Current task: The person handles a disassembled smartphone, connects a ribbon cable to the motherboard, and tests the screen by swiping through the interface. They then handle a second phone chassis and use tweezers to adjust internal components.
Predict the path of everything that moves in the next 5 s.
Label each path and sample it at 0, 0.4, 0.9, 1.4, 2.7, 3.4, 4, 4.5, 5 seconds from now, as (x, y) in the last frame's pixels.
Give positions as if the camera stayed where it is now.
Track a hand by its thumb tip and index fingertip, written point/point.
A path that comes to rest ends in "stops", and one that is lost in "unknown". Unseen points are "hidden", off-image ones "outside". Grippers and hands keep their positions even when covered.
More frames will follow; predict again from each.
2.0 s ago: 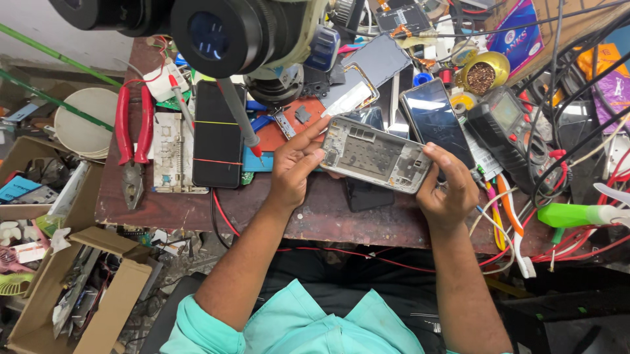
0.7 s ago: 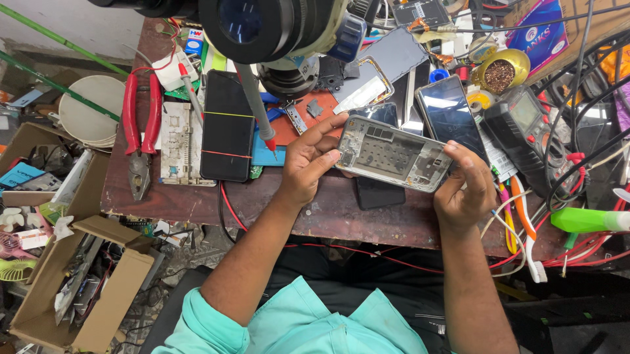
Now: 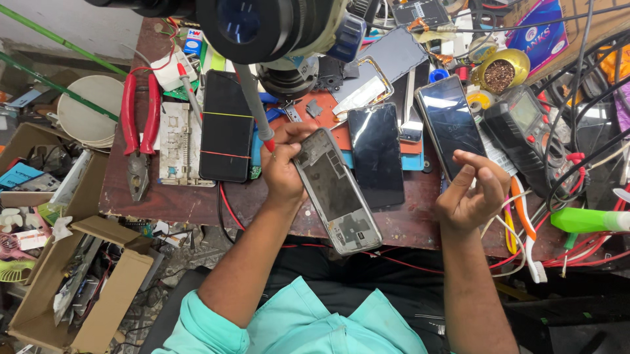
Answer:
gray phone chassis: (335, 191) (332, 190) (335, 187) (339, 187) (347, 186) (336, 187) (324, 189) (325, 190) (322, 236)
disassembled smartphone with blue motherboard: (376, 155) (376, 155) (415, 166) (383, 161) (377, 158) (375, 165) (362, 116) (364, 121) (364, 121)
left hand: (297, 147)/(312, 127) (288, 150)/(306, 134) (289, 146)/(305, 129) (297, 149)/(315, 134) (313, 150)/(330, 136) (298, 150)/(313, 136) (283, 151)/(299, 137) (287, 151)/(303, 139) (331, 184)/(344, 175)
right hand: (470, 163)/(486, 164) (366, 181)/(398, 148) (442, 181)/(409, 157) (398, 179)/(408, 146) (398, 174)/(404, 166) (384, 176)/(408, 156) (381, 150)/(396, 140) (382, 200)/(386, 195) (388, 187)/(392, 180)

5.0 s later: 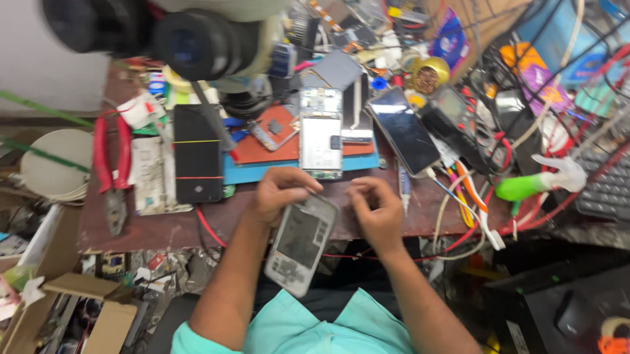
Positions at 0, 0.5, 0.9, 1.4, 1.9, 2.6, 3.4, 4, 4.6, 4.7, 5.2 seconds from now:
gray phone chassis: (300, 242) (300, 229) (302, 216) (304, 218) (302, 216) (330, 209) (336, 213) (332, 215) (333, 223) (333, 222) (332, 216)
metal tweezers: (356, 101) (356, 95) (437, 142) (378, 196) (379, 202) (396, 256) (408, 270) (374, 295) (348, 300) (348, 299) (366, 290)
left hand: (302, 192)/(312, 182) (304, 181)/(315, 186) (290, 163)/(299, 169) (297, 157)/(326, 162) (287, 157)/(330, 157) (275, 201)/(302, 170) (290, 230)/(301, 188) (285, 237)/(293, 200) (281, 245)/(290, 209) (280, 245)/(288, 207) (276, 225)/(295, 197)
right hand: (353, 187)/(355, 180) (355, 120)/(360, 97) (391, 164)/(391, 142) (330, 192)/(335, 183) (336, 191)/(346, 185) (340, 231)/(354, 228) (347, 247)/(367, 246) (324, 257)/(347, 265) (324, 288)/(332, 285) (325, 287)/(332, 284) (325, 251)/(343, 247)

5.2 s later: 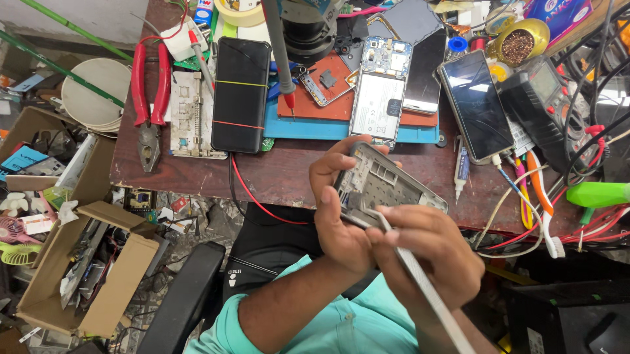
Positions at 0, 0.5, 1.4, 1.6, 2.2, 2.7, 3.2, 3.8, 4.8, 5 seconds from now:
gray phone chassis: (390, 192) (376, 217) (202, 99) (210, 67) (242, 78) stops
metal tweezers: (425, 285) (401, 245) (460, 203) (452, 196) (456, 198) (441, 207) (423, 217) (444, 206) (452, 210) (454, 194)
small black phone component: hidden hidden (415, 169) (421, 165) (412, 164) (400, 175) (391, 173) (400, 173) (394, 178) (392, 172)
left hand: (325, 191)/(348, 162) (333, 178)/(361, 160) (152, 76)/(128, 64) (173, 48)/(145, 34) (275, 136)/(267, 122) (396, 169)/(394, 164) (390, 158)/(381, 171) (396, 178)/(396, 170) (397, 186)/(391, 178) (395, 180)/(387, 173)
right hand: (375, 230)/(398, 230) (367, 217)/(382, 216) (425, 170)/(447, 179) (419, 169)/(444, 175) (420, 166)/(441, 174) (404, 180)/(428, 184) (395, 184)/(420, 192) (413, 176)/(432, 180) (423, 193)/(427, 179) (421, 179)/(423, 169)

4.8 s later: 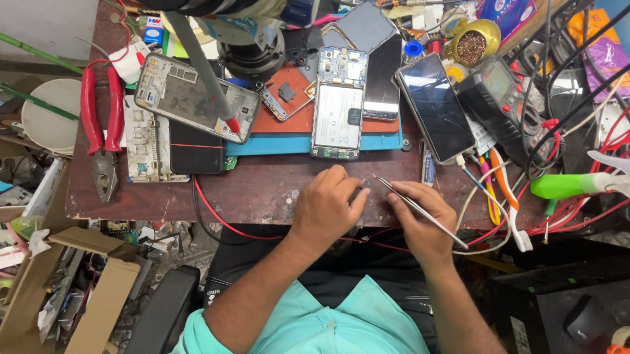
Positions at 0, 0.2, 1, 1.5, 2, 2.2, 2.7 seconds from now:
metal tweezers: (421, 211) (421, 196) (421, 198) (419, 197) (417, 195) stops
right hand: (392, 197)/(395, 183) (389, 183)/(390, 173) (387, 188)/(399, 187) (384, 188)/(393, 187) (383, 185)/(392, 185) stops

